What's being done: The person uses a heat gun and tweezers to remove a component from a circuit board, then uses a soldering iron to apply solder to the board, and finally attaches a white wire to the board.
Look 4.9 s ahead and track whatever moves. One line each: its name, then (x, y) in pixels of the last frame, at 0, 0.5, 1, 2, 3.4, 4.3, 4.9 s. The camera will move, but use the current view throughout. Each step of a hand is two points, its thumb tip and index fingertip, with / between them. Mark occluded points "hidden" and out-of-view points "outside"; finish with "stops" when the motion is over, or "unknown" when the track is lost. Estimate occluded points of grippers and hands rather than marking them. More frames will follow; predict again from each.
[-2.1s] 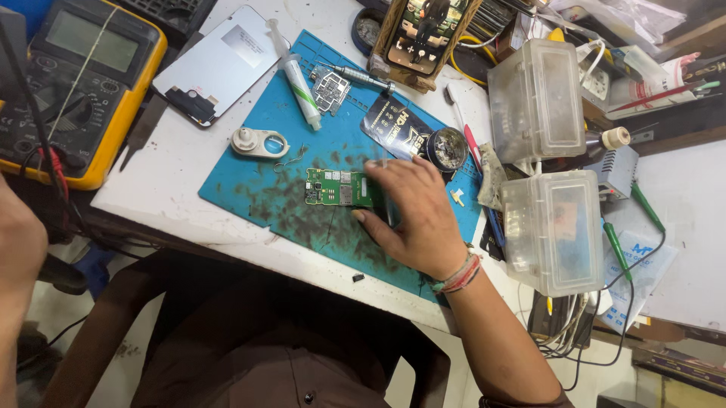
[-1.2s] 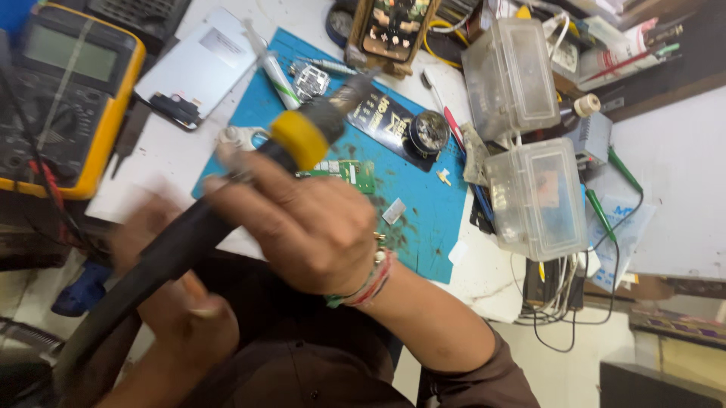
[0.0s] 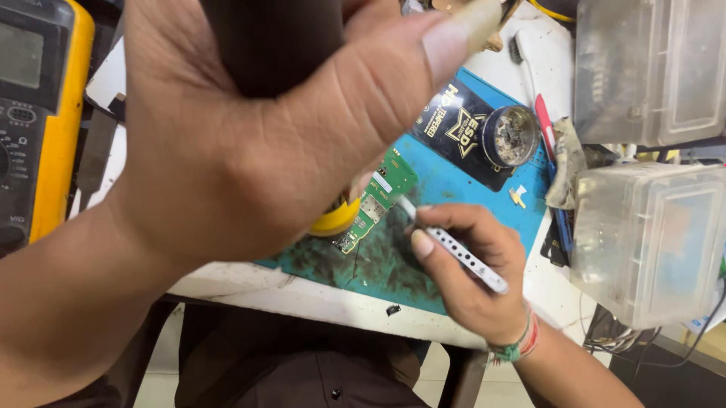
black and yellow heat gun: (284, 57) (274, 51) (277, 64) (285, 68) (269, 90) (261, 96) (263, 95)
metal tweezers: (454, 247) (430, 260) (426, 268) (427, 277) stops
left hand: (419, 50)/(395, 101) (430, 70)/(366, 112) (427, 75)/(374, 105) (421, 89)/(359, 132) (431, 100)/(365, 148) (422, 119)/(360, 159) (424, 126)/(363, 162)
right hand: (426, 240)/(425, 215) (400, 262)/(404, 244) (397, 268)/(402, 254) (390, 275)/(388, 259) (396, 273)/(399, 268) stops

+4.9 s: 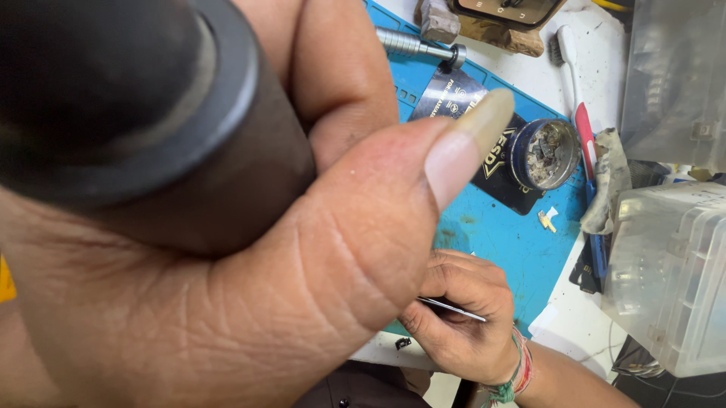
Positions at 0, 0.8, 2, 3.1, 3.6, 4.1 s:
black and yellow heat gun: (187, 147) (192, 145) (211, 176) (187, 156) (167, 155) (60, 139)
metal tweezers: (438, 304) (437, 304) (449, 306) (437, 302) (437, 302) (418, 298)
left hand: (421, 173)/(336, 225) (451, 157)/(354, 212) (457, 167)/(359, 229) (400, 156)/(332, 195) (366, 147)/(326, 163) (334, 138)/(324, 130)

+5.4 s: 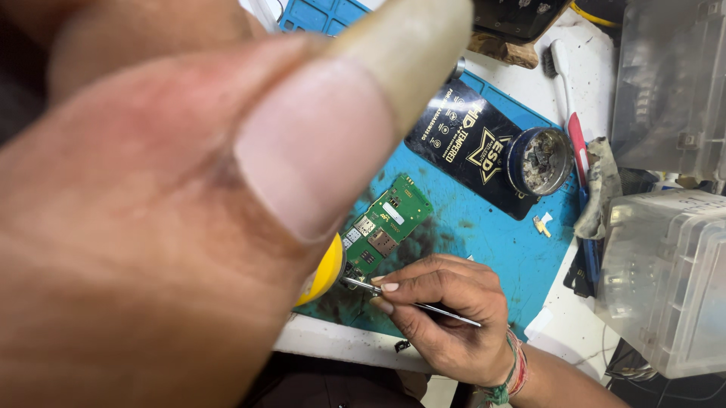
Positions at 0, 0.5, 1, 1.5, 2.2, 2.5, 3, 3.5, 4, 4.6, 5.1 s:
black and yellow heat gun: (321, 270) (311, 266) outside outside hidden hidden hidden hidden hidden hidden hidden
metal tweezers: (416, 304) (417, 299) (407, 289) (412, 288) (400, 293) (402, 295) (400, 307) (436, 277) (410, 273) (408, 268) (408, 267)
white magnifying loupe: hidden hidden (251, 178) (251, 178) (251, 178) (251, 178) (251, 178) (287, 237) (326, 276) stops
left hand: (329, 169)/(388, 132) (280, 110)/(342, 105) outside outside (185, 265)/(163, 222) (257, 198)/(217, 123) (259, 219)/(229, 147) (295, 256)/(267, 207) (334, 291)/(311, 257) (336, 298)/(314, 264) (336, 296)/(314, 262)
right hand: (388, 305)/(390, 292) (388, 299)/(389, 288) (377, 287)/(378, 276) (381, 288)/(381, 280) (372, 288)/(374, 282) (379, 290)/(377, 279) (378, 303)/(380, 291) (412, 284)/(416, 255) (388, 291)/(386, 264) (391, 290)/(387, 264) (395, 292)/(387, 263)

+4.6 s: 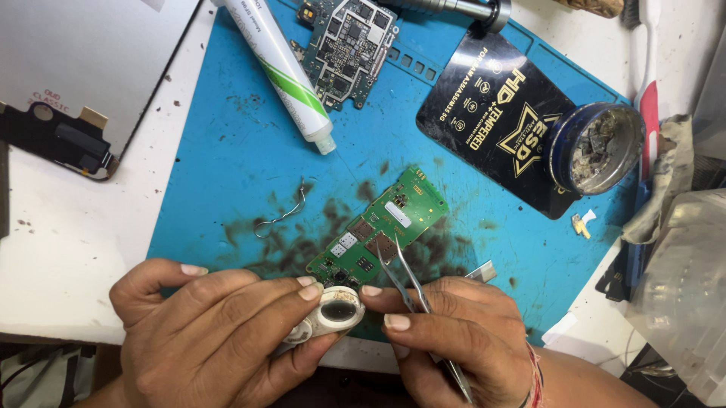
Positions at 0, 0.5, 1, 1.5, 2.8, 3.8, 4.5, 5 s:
metal tweezers: (422, 312) (422, 309) (423, 310) (423, 305) (588, 313) (555, 213) (527, 200) (527, 200)
green circuit board: (375, 232) (375, 232) (375, 232) (375, 232) (375, 232) (348, 301) (334, 329) (395, 303)
white magnifying loupe: (323, 316) (324, 314) (325, 315) (325, 309) (357, 356) (324, 278) (328, 295) (505, 253)
left hand: (332, 339)/(307, 294) (332, 335)/(308, 290) (329, 335)/(306, 290) (329, 330)/(306, 285) (373, 362)/(344, 303) (342, 397)/(287, 380) outside outside/(371, 386)
right hand: (398, 328)/(396, 315) (403, 331)/(396, 313) (407, 333)/(397, 316) (409, 331)/(394, 311) (515, 301)/(539, 299) (524, 273)/(573, 244) (349, 281)/(301, 242) (498, 268)/(541, 247)

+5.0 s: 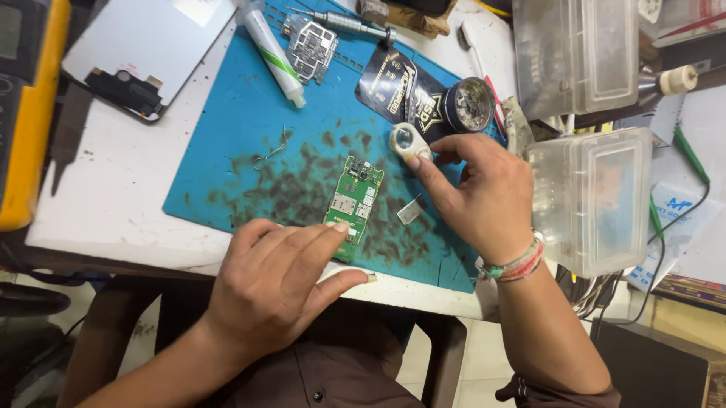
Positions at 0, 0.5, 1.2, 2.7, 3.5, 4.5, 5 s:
green circuit board: (352, 210) (350, 213) (368, 220) (368, 227) stops
white magnifying loupe: (412, 146) (420, 145) (391, 180) stops
left hand: (359, 280)/(340, 226) (331, 271)/(339, 198) (371, 257)/(348, 219) (353, 236)/(356, 227) stops
right hand: (412, 162)/(433, 142) (414, 167)/(430, 135) (396, 198)/(409, 163) (391, 207)/(408, 169) stops

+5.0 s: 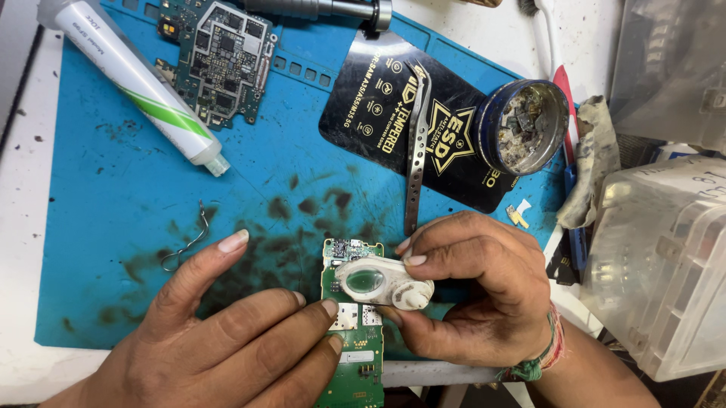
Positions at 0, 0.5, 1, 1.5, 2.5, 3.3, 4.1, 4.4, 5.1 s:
green circuit board: (352, 321) (352, 323) (352, 321) (352, 320) (354, 316) (308, 315) (376, 404) (372, 396) (356, 370)
white magnifying loupe: (383, 284) (382, 285) (383, 283) (380, 283) (381, 277) (447, 230) (423, 232) stops
left hand: (322, 366)/(327, 354) (320, 360)/(326, 353) (317, 358)/(323, 353) (314, 356)/(323, 349) (314, 351)/(326, 345) (260, 346)/(270, 292) outside outside outside
right hand: (389, 309)/(417, 264) (390, 310)/(418, 265) (389, 313)/(416, 265) (385, 309)/(417, 263) (388, 303)/(420, 256) (416, 303)/(453, 270) (405, 388)/outside (403, 381)/outside (395, 374)/outside

